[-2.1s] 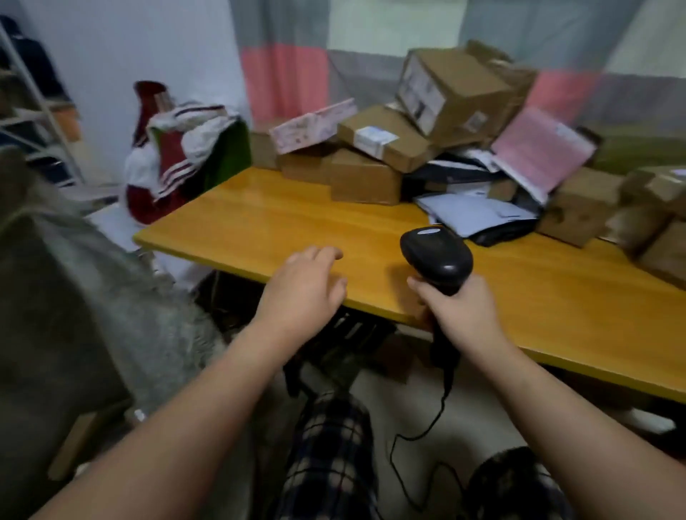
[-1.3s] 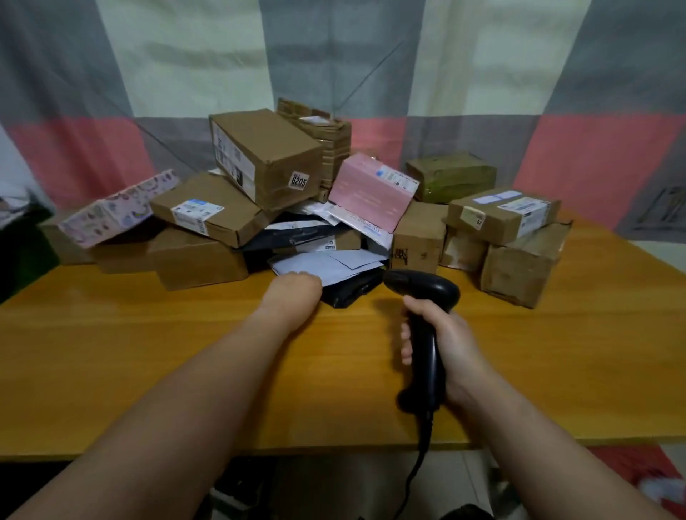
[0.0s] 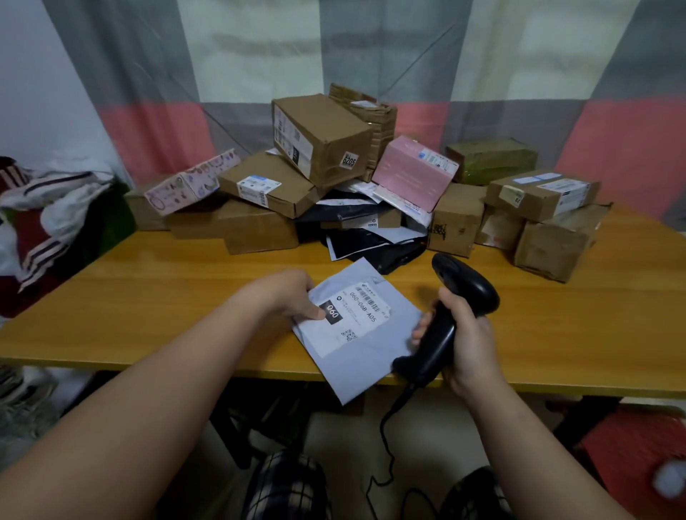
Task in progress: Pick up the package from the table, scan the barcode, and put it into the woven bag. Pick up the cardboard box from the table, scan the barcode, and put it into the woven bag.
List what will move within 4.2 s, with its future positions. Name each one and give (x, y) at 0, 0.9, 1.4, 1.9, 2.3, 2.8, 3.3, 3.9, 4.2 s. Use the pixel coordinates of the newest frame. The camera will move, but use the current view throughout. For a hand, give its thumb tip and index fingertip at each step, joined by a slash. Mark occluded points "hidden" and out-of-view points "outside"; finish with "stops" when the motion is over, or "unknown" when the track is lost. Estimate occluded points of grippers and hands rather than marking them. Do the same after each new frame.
black handheld barcode scanner: (458, 300) (386, 323) (386, 318) (383, 322) (237, 363) outside (32, 512) (259, 328) (403, 249)
light grey plastic mailer: (356, 327) (332, 266) (333, 268) (328, 270) (176, 317) outside outside hidden hidden
left hand: (325, 314)/(309, 310) (314, 309)/(307, 294) (302, 294)/(295, 294) (298, 292)/(293, 296) (150, 364)/(143, 373) outside outside (174, 365)/(169, 353) (317, 281)/(312, 264)
right hand: (432, 289)/(426, 311) (358, 339)/(373, 355) (361, 333)/(379, 352) (359, 340)/(377, 355) (226, 405)/(256, 393) outside outside/(52, 509) (246, 353)/(261, 354) (379, 259)/(390, 264)

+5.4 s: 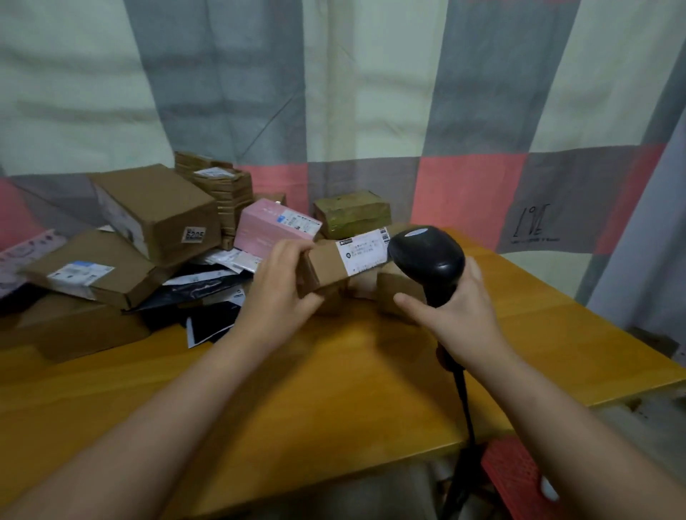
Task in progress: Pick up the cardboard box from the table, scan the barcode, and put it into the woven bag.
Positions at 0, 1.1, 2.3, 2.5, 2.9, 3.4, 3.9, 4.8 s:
black handheld barcode scanner: (431, 268) (226, 415) (227, 469) (235, 467) (221, 467) outside outside outside
small flat cardboard box with blue-edged stickers: (352, 257) (111, 475) (168, 390) (169, 388) (151, 393) outside hidden hidden
left hand: (329, 290)/(322, 252) (118, 394)/(136, 401) (142, 408)/(125, 381) (143, 410)/(128, 382) (127, 417)/(108, 384) outside unknown
right hand: (395, 296)/(423, 250) (239, 451)/(225, 410) (214, 499)/(232, 515) (221, 497)/(239, 518) (198, 505)/(222, 512) outside outside outside

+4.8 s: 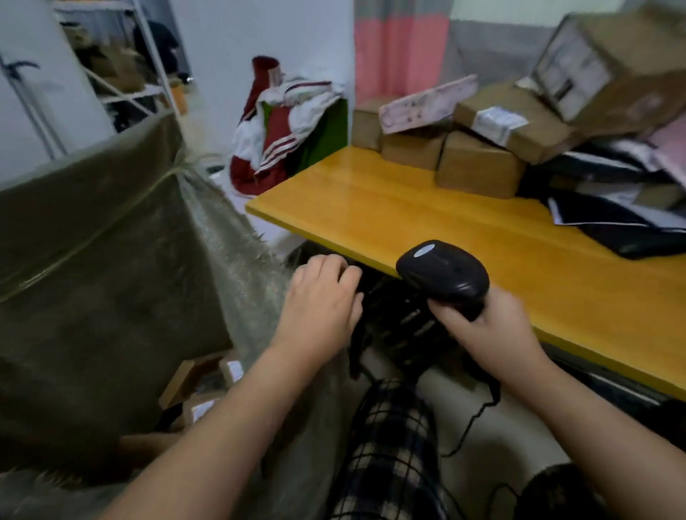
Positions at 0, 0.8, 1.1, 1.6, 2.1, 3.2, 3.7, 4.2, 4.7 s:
black handheld barcode scanner: (445, 279) outside outside outside outside outside outside outside outside
narrow cardboard box labelled 070: outside outside outside outside outside (669, 214) (682, 225) (654, 219) (658, 218)
left hand: (355, 299)/(348, 282) outside outside outside (623, 310)/(655, 244) outside/(668, 134) (684, 246)/(645, 143) outside/(615, 168) outside/(610, 170)
right hand: (428, 301)/(442, 307) outside outside outside outside outside outside outside outside

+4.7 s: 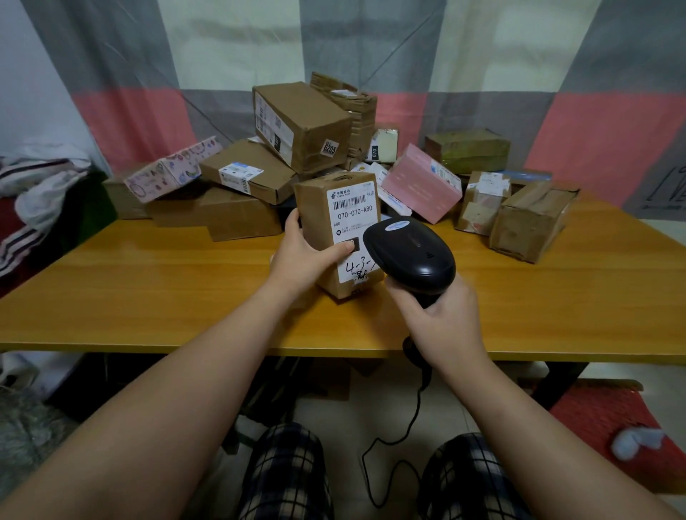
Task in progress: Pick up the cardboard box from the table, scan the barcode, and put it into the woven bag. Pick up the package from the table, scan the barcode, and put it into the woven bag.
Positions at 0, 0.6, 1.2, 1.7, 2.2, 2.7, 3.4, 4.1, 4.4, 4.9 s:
black handheld barcode scanner: (412, 263) (218, 300) (9, 495) (130, 419) (139, 386) (353, 272) (435, 237) (431, 256) (425, 263) (444, 251)
narrow cardboard box labelled 070: (340, 234) (121, 295) outside outside hidden hidden hidden hidden hidden hidden
black plastic mailer labelled 122: (367, 239) (367, 239) (367, 239) (367, 239) (367, 239) (367, 239) (373, 235) (359, 283) (353, 295) (345, 249)
left hand: (356, 241)/(304, 205) (163, 317)/(62, 279) outside outside outside (268, 284)/(258, 258) (353, 240)/(357, 244) (392, 343)/(363, 282) (358, 323)/(366, 296) (281, 221)/(299, 223)
right hand: (384, 276)/(393, 259) (204, 331)/(207, 307) outside (123, 461)/(126, 402) (126, 418)/(126, 379) (329, 293)/(342, 271) (416, 244)/(423, 243) (407, 267)/(417, 260) (405, 284)/(418, 264) (399, 278)/(428, 235)

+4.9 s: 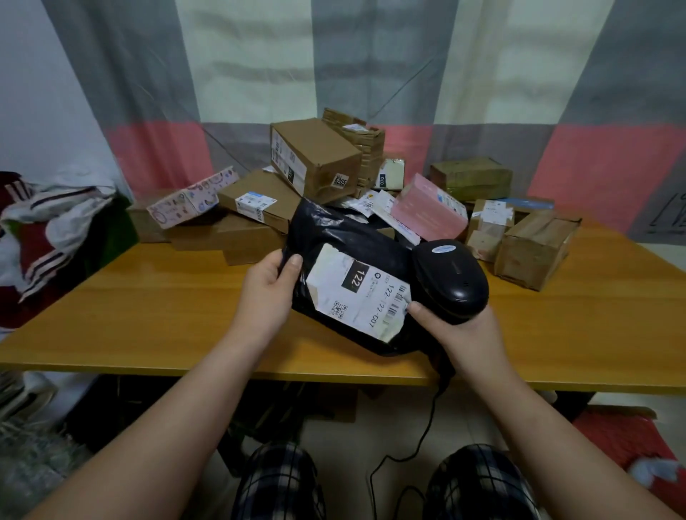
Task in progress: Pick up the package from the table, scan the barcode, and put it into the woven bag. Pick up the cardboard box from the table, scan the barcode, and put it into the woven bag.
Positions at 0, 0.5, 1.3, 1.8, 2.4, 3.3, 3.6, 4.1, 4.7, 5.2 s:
black handheld barcode scanner: (449, 284) (400, 267) (483, 233) (417, 265) (401, 284) (177, 328) (30, 446) (58, 482) (283, 308) (400, 211)
black plastic mailer labelled 122: (356, 281) (369, 293) (371, 249) (363, 260) (342, 248) (84, 319) outside outside hidden hidden
left hand: (296, 254)/(313, 257) (361, 292)/(350, 213) (358, 251)/(350, 238) (345, 230)/(338, 218) (323, 222)/(321, 212) (60, 305)/(47, 289) outside outside (190, 344)/(185, 327) (325, 227)/(312, 197)
right hand: (407, 310)/(434, 268) (383, 297)/(388, 260) (438, 243)/(454, 220) (391, 289)/(392, 271) (373, 295)/(383, 301) (153, 370)/(172, 308) (20, 498)/(18, 431) outside/(48, 489) (258, 325)/(269, 324) (378, 211)/(383, 217)

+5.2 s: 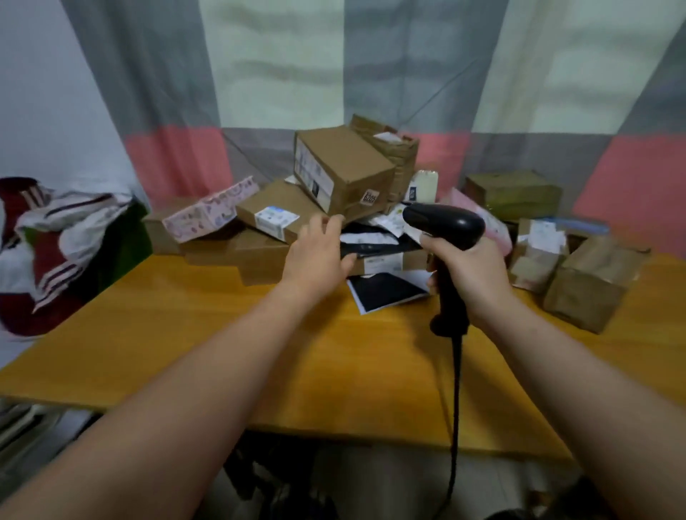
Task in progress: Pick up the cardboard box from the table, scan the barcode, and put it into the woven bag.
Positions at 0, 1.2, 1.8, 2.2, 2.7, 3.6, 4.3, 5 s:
black handheld barcode scanner: (447, 241) (436, 207) (504, 348) (533, 328) (520, 320) (514, 335) outside outside
large cardboard box labelled 15H: (343, 172) (366, 182) (417, 324) (437, 302) (432, 294) (407, 315) outside outside
left hand: (355, 250)/(341, 216) (358, 224)/(334, 200) (398, 308)/(357, 268) (431, 293)/(403, 216) (430, 284)/(398, 210) (405, 280)/(365, 244) outside outside
right hand: (421, 239)/(426, 246) (383, 221)/(414, 184) (455, 368)/(471, 331) (491, 336)/(504, 323) (491, 339)/(496, 340) (482, 333)/(481, 305) outside outside

